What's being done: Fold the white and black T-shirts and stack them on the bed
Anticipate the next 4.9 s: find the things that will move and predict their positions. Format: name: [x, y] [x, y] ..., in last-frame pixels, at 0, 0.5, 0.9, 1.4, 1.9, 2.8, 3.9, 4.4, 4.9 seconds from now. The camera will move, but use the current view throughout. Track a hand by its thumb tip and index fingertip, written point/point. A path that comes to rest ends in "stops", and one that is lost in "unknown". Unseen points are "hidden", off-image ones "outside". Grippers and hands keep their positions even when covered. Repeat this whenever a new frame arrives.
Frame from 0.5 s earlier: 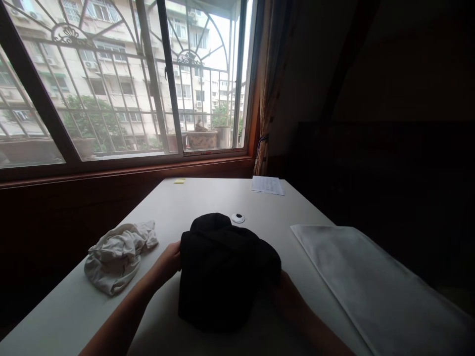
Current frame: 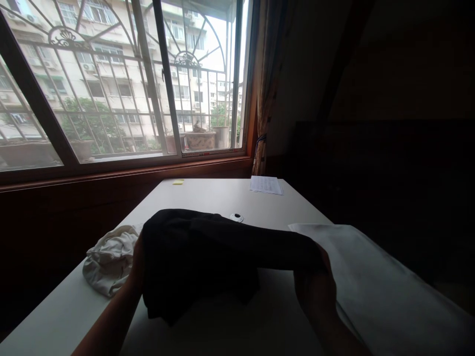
black T-shirt with pink lettering: [215, 259] [226, 264] [232, 273] [244, 276] [256, 277] [228, 274] [226, 279] [237, 272] [233, 269]
right hand: [300, 253]/[308, 237] [274, 257]/[280, 233] [251, 286]/[240, 258] [279, 256]/[273, 247] unknown

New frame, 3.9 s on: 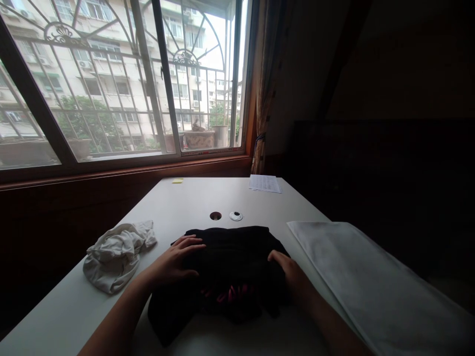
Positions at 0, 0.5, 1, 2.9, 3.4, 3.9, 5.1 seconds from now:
black T-shirt with pink lettering: [226, 275] [237, 268] [234, 265] hidden [247, 279] hidden [228, 285]
left hand: [195, 273]/[206, 247] [168, 239]/[177, 225] [186, 252]/[187, 236] unknown
right hand: [272, 262]/[272, 269] [326, 250]/[315, 247] [285, 245]/[289, 227] unknown

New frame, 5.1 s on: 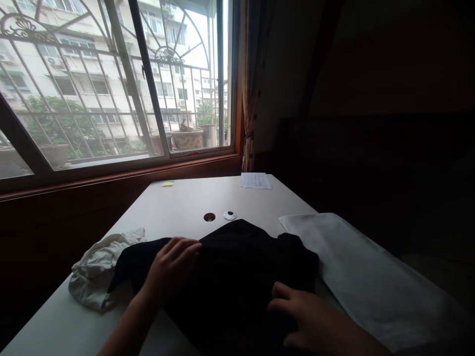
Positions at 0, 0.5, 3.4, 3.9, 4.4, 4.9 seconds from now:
black T-shirt with pink lettering: [226, 287] [236, 285] [220, 230] [218, 237] [220, 230] [224, 226]
left hand: [192, 256]/[201, 248] [203, 281]/[218, 270] unknown
right hand: [292, 349]/[268, 319] [296, 275]/[291, 276] [281, 155]/[287, 143] [253, 316]/[234, 279] [244, 242]/[237, 245] [271, 204]/[264, 205]

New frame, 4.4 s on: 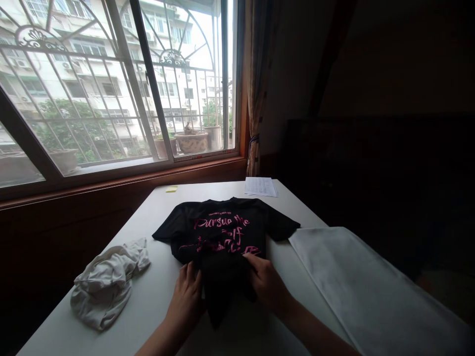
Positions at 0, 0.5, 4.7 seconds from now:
black T-shirt with pink lettering: [221, 247] [225, 246] [220, 283]
left hand: [199, 288]/[207, 267] [209, 288]/[207, 284] [157, 232]/[143, 227]
right hand: [246, 266]/[238, 268] [275, 227]/[267, 226] [281, 226]/[279, 221]

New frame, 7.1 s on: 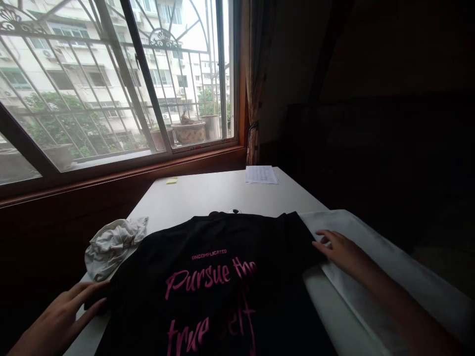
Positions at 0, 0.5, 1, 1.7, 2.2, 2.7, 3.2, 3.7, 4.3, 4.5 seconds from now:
black T-shirt with pink lettering: [214, 292] [213, 286] [219, 288] [218, 286] [218, 283] [219, 285] [218, 285] [218, 281] [216, 278] [215, 276]
right hand: [315, 241]/[313, 236] [312, 228]/[312, 219] [333, 254]/[331, 243] [331, 255]/[329, 243] [331, 254]/[328, 243] [329, 249]/[327, 236] [243, 229]/[237, 225] [235, 228]/[233, 217] unknown

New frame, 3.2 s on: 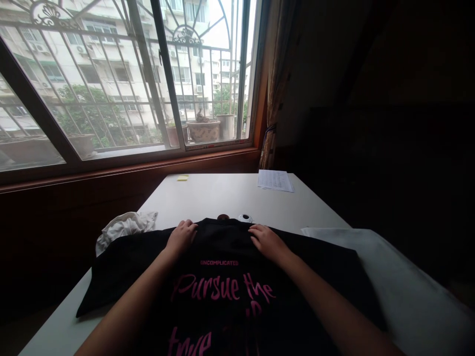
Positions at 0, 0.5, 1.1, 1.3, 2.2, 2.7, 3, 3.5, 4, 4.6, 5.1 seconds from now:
black T-shirt with pink lettering: [223, 294] [222, 289] [220, 285] [220, 282] stops
left hand: [195, 231]/[199, 227] [196, 231]/[196, 221] [194, 228]/[193, 217] [194, 227]/[193, 216] [194, 224]/[193, 214] [193, 224]/[193, 215] [193, 224]/[198, 216] [226, 231]/[229, 222] [224, 232]/[227, 222] [212, 232]/[211, 220] [197, 234]/[199, 219]
right hand: [253, 237]/[247, 233] [244, 235]/[242, 223] unknown

